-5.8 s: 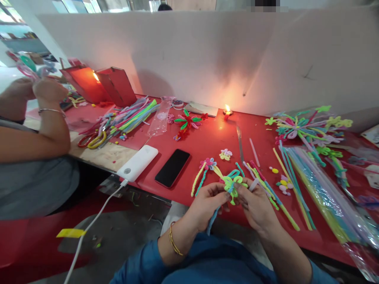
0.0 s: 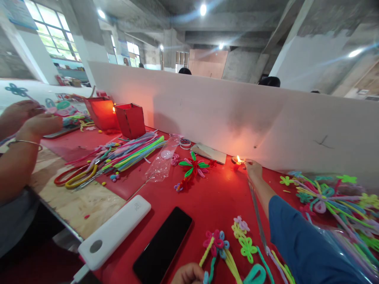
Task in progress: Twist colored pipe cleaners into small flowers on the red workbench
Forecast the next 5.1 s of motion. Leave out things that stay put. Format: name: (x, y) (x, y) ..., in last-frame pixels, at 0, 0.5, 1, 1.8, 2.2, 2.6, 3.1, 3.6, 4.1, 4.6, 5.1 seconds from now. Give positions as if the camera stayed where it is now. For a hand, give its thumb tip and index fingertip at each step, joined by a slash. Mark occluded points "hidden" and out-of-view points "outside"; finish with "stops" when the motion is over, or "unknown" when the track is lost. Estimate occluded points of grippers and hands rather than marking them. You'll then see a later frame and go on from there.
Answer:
light blue pipe cleaner stem: hidden hidden (205, 277) outside outside outside outside outside outside outside outside
translucent glue stick: (244, 163) (244, 162) (244, 164) outside outside outside outside outside outside outside (303, 267)
right hand: (243, 160)/(244, 158) (243, 160)/(244, 158) (244, 160)/(244, 159) outside outside outside outside outside outside outside (309, 267)/(296, 260)

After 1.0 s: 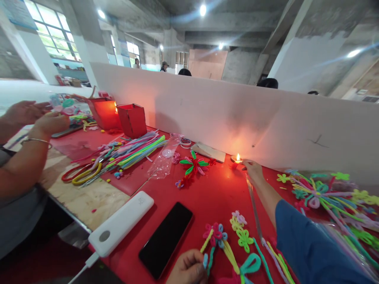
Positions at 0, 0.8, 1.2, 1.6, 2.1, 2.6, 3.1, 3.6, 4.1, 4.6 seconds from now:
light blue pipe cleaner stem: (205, 263) outside outside outside outside outside outside outside outside outside
translucent glue stick: (242, 162) outside outside outside outside outside outside outside (291, 250) hidden
left hand: (201, 265)/(204, 271) outside outside outside outside outside outside outside outside outside
right hand: (243, 158)/(242, 158) outside outside outside outside outside outside outside (296, 249)/(285, 244) (272, 241)/(265, 237)

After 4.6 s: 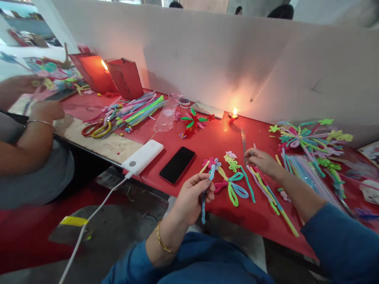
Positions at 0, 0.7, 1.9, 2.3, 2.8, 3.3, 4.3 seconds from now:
green pipe cleaner flower: (234, 166) (233, 166) (237, 166) (237, 172) (233, 171) (234, 176) (233, 184)
light blue pipe cleaner stem: (205, 195) (210, 200) (226, 176) (230, 174) (229, 173) (227, 177) hidden
translucent glue stick: hidden hidden hidden (254, 173) (253, 174) (252, 179) (251, 187)
left hand: (211, 180)/(210, 180) (218, 183)/(215, 183) (224, 178)/(223, 180) (223, 180)/(228, 182) (221, 180)/(229, 182) (223, 184)/(232, 187) (235, 187)/(227, 191)
right hand: (249, 160)/(245, 159) (234, 162)/(234, 164) (235, 172)/(236, 171) (235, 176)/(236, 179) (233, 177)/(233, 178) (231, 174)/(235, 181) (232, 187)/(236, 193)

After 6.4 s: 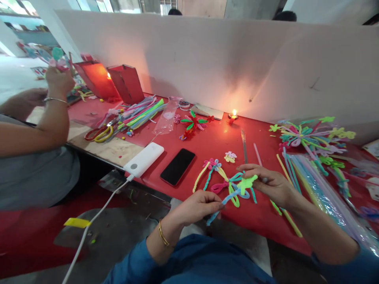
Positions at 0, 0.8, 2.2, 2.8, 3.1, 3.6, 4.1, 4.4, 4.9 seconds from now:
green pipe cleaner flower: (246, 184) (208, 156) (209, 161) stops
light blue pipe cleaner stem: (224, 203) (202, 170) (201, 175) stops
translucent glue stick: (265, 180) (296, 214) (290, 214) hidden hidden hidden (251, 173) (259, 180) hidden
yellow pipe cleaner stem: hidden (268, 180) (268, 180) (268, 180) (268, 180) (271, 179) (250, 185) (232, 204) (226, 204)
left hand: (226, 203)/(222, 214) (198, 174)/(200, 181) (213, 185)/(217, 185) (214, 187)/(218, 185) (218, 188)/(220, 188) (222, 193)/(225, 194) (237, 180)/(236, 179) (235, 191)/(234, 196) (229, 190)/(227, 196)
right hand: (248, 180)/(242, 177) (271, 204)/(265, 199) (267, 205)/(259, 199) (249, 166)/(250, 169) (254, 174)/(257, 177) (262, 170)/(265, 176) (236, 176)/(236, 179) (246, 179)/(243, 180) (271, 178)/(269, 180)

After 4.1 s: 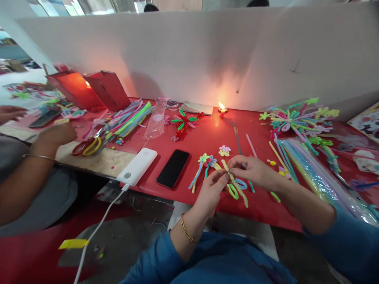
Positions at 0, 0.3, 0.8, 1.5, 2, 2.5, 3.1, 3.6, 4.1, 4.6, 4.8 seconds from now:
translucent glue stick: (244, 166) (253, 170) hidden hidden (263, 186) (271, 171) (262, 170) (272, 168) (248, 177) (247, 165) (247, 160)
yellow pipe cleaner stem: (235, 183) (221, 203) (220, 202) (236, 203) (251, 182) stops
lime green pipe cleaner stem: (274, 196) (274, 196) (274, 196) (277, 169) (263, 199) (253, 183) (245, 173) (245, 179) (222, 197) (199, 201) (196, 202)
left hand: (231, 174)/(230, 173) (230, 186)/(231, 190) (225, 186)/(224, 191) (229, 182)/(230, 186) (240, 184)/(239, 182) (243, 188)/(247, 189) (238, 189)/(241, 201) (235, 193)/(243, 200) (229, 181)/(232, 191) (215, 182)/(215, 190) (214, 182)/(216, 191)
right hand: (230, 170)/(230, 173) (240, 172)/(239, 173) (265, 166)/(264, 168) (267, 165)/(268, 168) (248, 189)/(251, 194) (249, 174)/(252, 179) (240, 169)/(238, 170) (250, 161)/(244, 163) (230, 173)/(224, 178) (228, 151)/(226, 150) (229, 150)/(228, 152)

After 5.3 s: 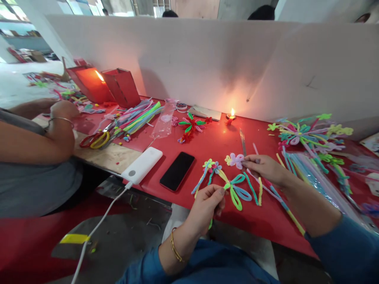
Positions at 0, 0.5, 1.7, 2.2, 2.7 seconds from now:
translucent glue stick: (257, 161) (259, 182) (255, 185) (257, 183) (274, 158)
lime green pipe cleaner stem: (216, 208) (229, 198) (222, 209) (221, 210) (215, 203)
lilac pipe cleaner flower: (236, 160) (238, 187) (234, 182) (236, 186) (227, 176)
left hand: (225, 187)/(225, 196) (236, 190)/(235, 195) (231, 184)/(230, 189) (236, 186)/(233, 193) (225, 178)/(223, 186)
right hand: (241, 162)/(240, 168) (240, 186)/(244, 194) (233, 189)/(235, 190) (234, 185)/(238, 190) (286, 139)/(268, 154)

